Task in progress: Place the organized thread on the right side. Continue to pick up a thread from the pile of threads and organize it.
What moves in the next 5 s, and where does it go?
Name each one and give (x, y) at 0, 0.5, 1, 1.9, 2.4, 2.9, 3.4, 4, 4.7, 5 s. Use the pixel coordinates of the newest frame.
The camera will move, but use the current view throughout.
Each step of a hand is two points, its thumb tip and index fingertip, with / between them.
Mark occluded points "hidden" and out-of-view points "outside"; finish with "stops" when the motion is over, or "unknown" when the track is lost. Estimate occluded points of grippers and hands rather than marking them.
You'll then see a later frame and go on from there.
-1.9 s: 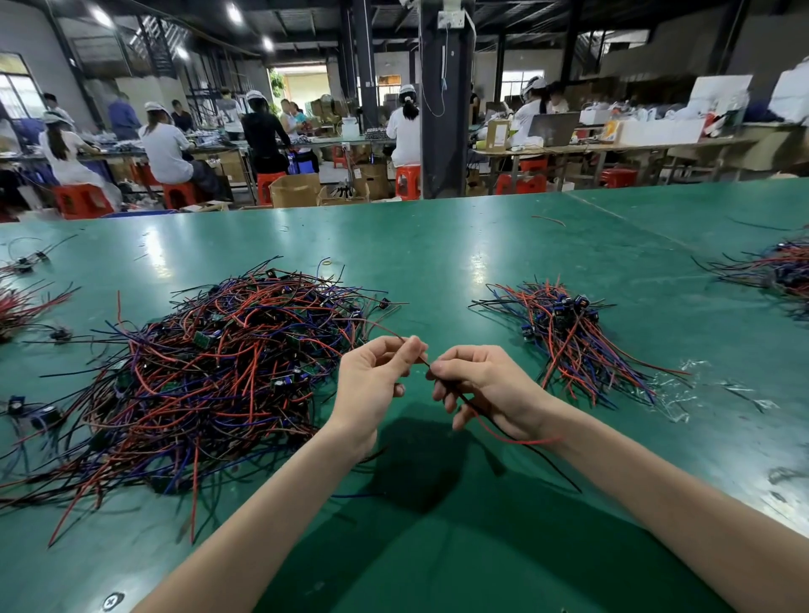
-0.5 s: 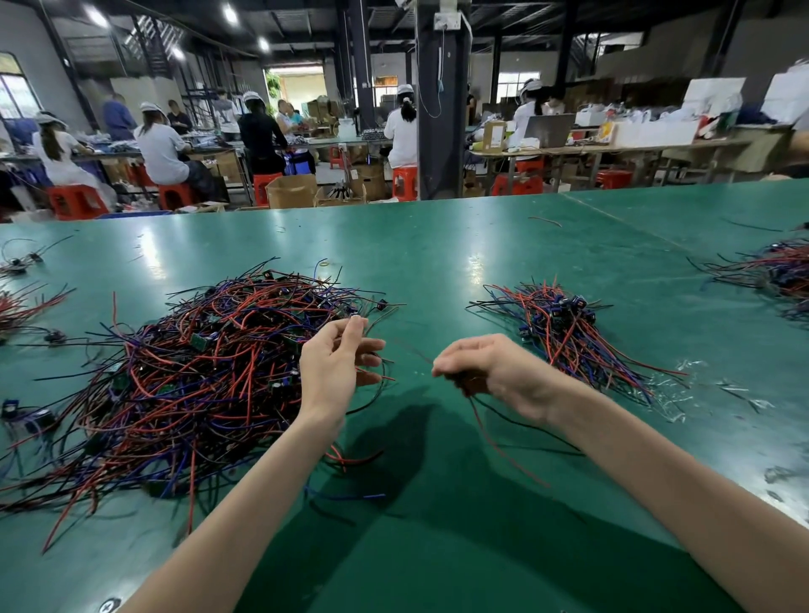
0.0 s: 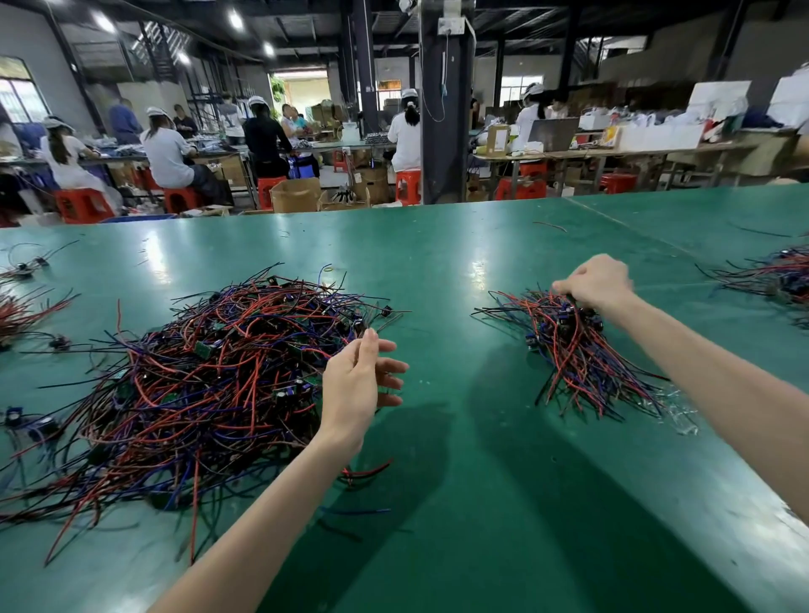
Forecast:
small module with red and black wires: hidden hidden hidden hidden hidden (323, 255) (442, 350) (453, 364) (456, 367) (446, 382)
left hand: (370, 330)/(394, 349) (395, 341)/(419, 362) (304, 337)/(317, 324) (305, 329)/(299, 327) (300, 361)/(302, 344) (314, 266)/(310, 243) (430, 362)/(440, 341) (421, 366)/(429, 362) (420, 390)/(437, 377) (439, 382)/(444, 379)
right hand: (552, 284)/(567, 292) (527, 320)/(546, 307) (495, 320)/(505, 299) (460, 365)/(455, 352) (457, 369)/(452, 355) (456, 369)/(449, 358) (455, 351)/(439, 349) (462, 364)/(458, 347) (473, 349)/(476, 347) (446, 377)/(444, 374)

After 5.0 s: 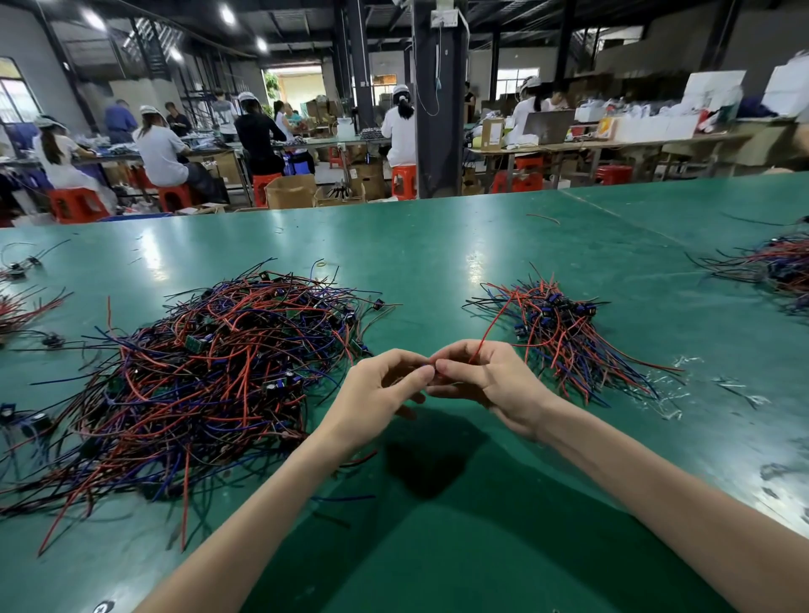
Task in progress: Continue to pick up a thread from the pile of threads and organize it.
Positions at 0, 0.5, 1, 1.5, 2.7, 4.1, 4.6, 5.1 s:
small module with red and black wires: (434, 372) (417, 379) (411, 399) (418, 394) (409, 394) (420, 390) stops
left hand: (427, 372)/(432, 369) (415, 375)/(418, 381) (398, 391)/(420, 392) (423, 390)/(427, 391) (415, 388)/(415, 387) (425, 385)/(427, 387) (420, 384)/(422, 387) (425, 387)/(427, 396)
right hand: (434, 367)/(432, 364) (445, 352)/(441, 361) (443, 364)/(447, 366) (445, 360)/(449, 365) (466, 344)/(457, 351) (492, 320)/(481, 337) (493, 313)/(489, 330) (493, 312)/(490, 328)

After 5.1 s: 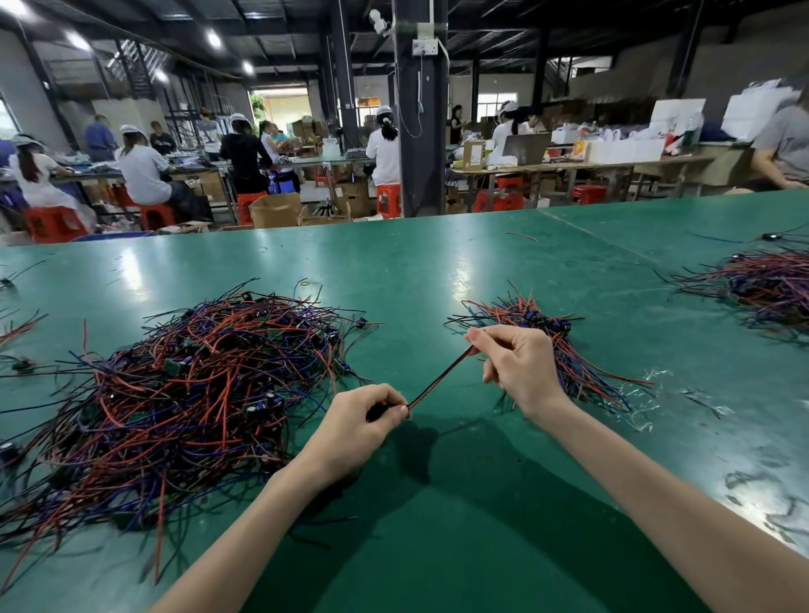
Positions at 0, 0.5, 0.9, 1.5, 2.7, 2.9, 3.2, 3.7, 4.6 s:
small module with red and black wires: (399, 411) (408, 411) (413, 415) (411, 405) (423, 386) (427, 379) (442, 365) (450, 359) (534, 309)
left hand: (405, 407)/(407, 416) (416, 409)/(416, 418) (421, 414)/(420, 423) (416, 404)/(418, 413) (411, 398)/(423, 401) (412, 400)/(419, 402) (409, 402)/(410, 412) (393, 396)/(408, 401) (410, 407)/(411, 418)
right hand: (471, 331)/(468, 347) (476, 336)/(470, 346) (477, 330)/(479, 345) (467, 321)/(444, 348) (424, 372)/(413, 379) (427, 364)/(418, 372) (443, 351)/(434, 358) (453, 345)/(445, 352) (516, 294)/(509, 304)

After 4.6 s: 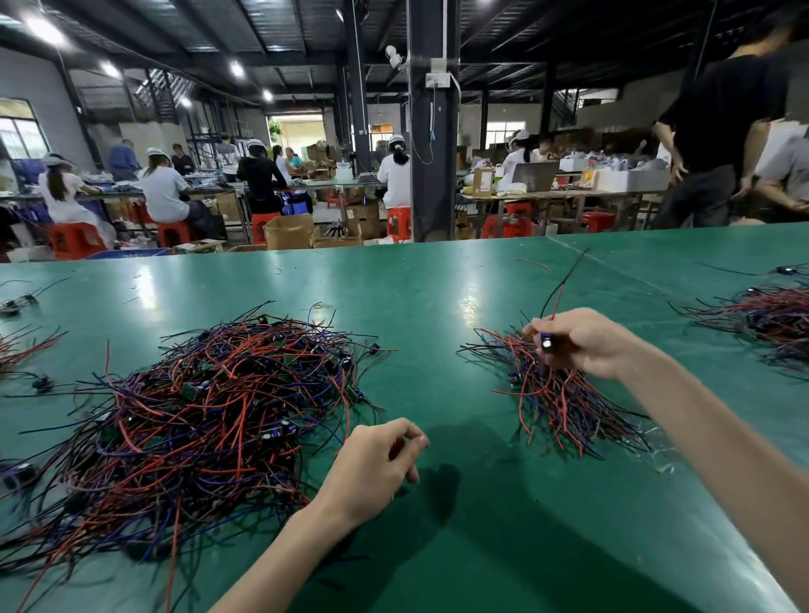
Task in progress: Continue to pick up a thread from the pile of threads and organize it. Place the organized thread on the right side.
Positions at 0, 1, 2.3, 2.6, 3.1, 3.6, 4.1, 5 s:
small module with red, black and blue wires: hidden hidden (318, 331) (403, 376) (421, 418) (425, 419) (427, 429) (431, 436)
left hand: (425, 439)/(425, 450) (422, 431)/(426, 441) (318, 303)/(323, 311) (404, 359)/(414, 375) (416, 402)/(423, 415) (422, 413)/(430, 418) (427, 422)/(430, 427) (428, 430)/(443, 431)
right hand: (531, 326)/(524, 336) (501, 356)/(519, 333) (446, 413)/(445, 407) (426, 424)/(423, 389) (451, 402)/(432, 399) (447, 447)/(427, 399) (427, 436)/(432, 424) (452, 417)/(443, 408)

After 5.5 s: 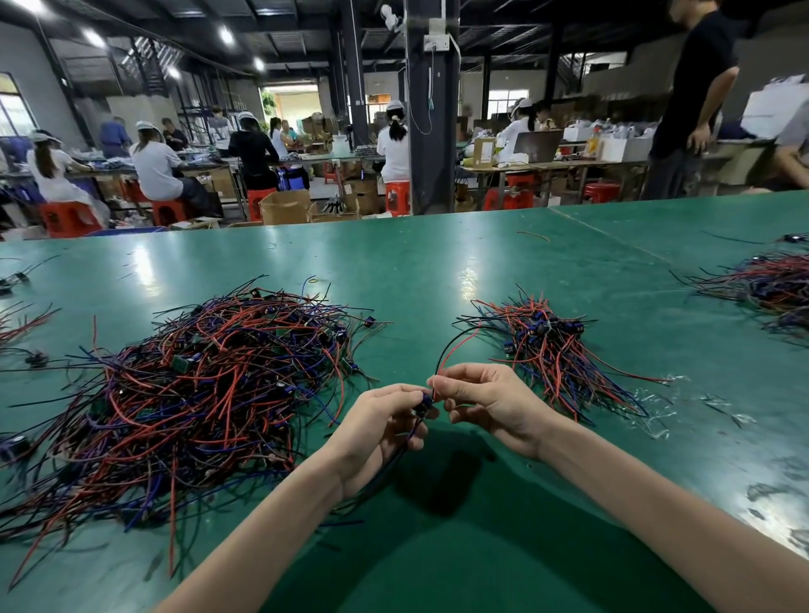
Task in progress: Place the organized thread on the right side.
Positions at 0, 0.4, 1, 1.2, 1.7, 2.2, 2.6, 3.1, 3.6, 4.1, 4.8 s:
small module with red, black and blue wires: (425, 401) (426, 404) (423, 410) (423, 416) (421, 415) (421, 416) (416, 411) (415, 416) (414, 417) (429, 420) (429, 423)
left hand: (422, 397)/(438, 400) (432, 395)/(435, 407) (429, 403)/(424, 411) (431, 411)/(425, 418) (428, 412)/(423, 420) (427, 413)/(422, 421) (421, 407)/(415, 415) (420, 412)/(415, 419) (421, 411)/(415, 419) (437, 417)/(430, 426) (438, 421)/(428, 429)
right hand: (432, 387)/(432, 386) (428, 389)/(431, 388) (431, 380)/(434, 386) (449, 360)/(454, 369) (480, 337)/(486, 345) (482, 337)/(496, 345) (491, 325)/(495, 340) (487, 328)/(486, 345) (490, 325)/(496, 337) (492, 333)/(505, 347) (496, 322)/(500, 340)

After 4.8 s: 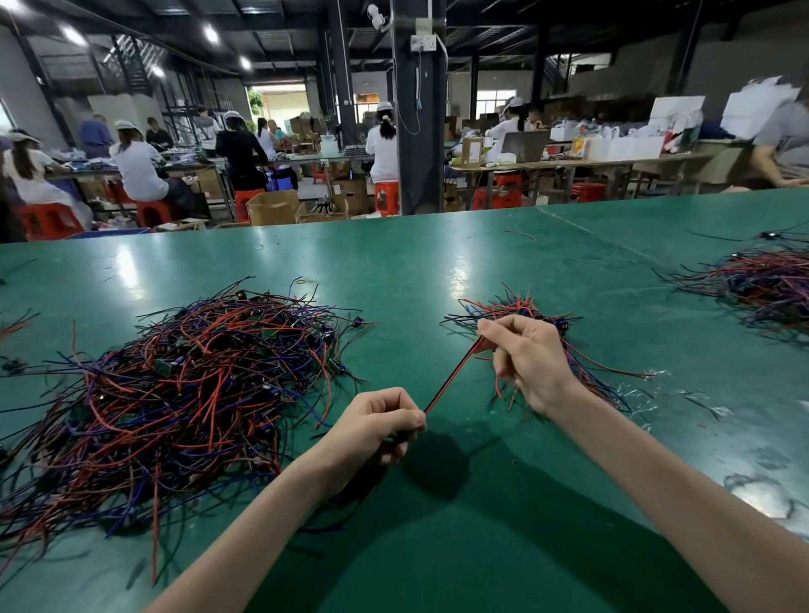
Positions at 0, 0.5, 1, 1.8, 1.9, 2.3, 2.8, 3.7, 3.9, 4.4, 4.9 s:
small module with red, black and blue wires: (416, 421) (421, 428) (417, 423) (385, 380) (389, 383) (399, 374) (373, 363) (326, 345) (327, 349) (336, 360) (328, 347)
left hand: (425, 419)/(414, 427) (428, 425)/(420, 433) (425, 419)/(417, 427) (386, 361)/(391, 362) (391, 362)/(397, 363) (409, 383)/(410, 363) (379, 367)/(380, 352) (331, 347)/(329, 336) (336, 351)/(330, 339) (346, 361)/(341, 350) (334, 346)/(330, 338)
right hand: (481, 320)/(485, 337) (481, 322)/(489, 339) (481, 318)/(486, 337) (385, 410)/(381, 408) (390, 407)/(384, 406) (402, 399)/(390, 405) (404, 420)/(392, 427) (408, 431)/(386, 438) (395, 433)/(378, 439) (396, 439)/(366, 427) (409, 451)/(384, 441)

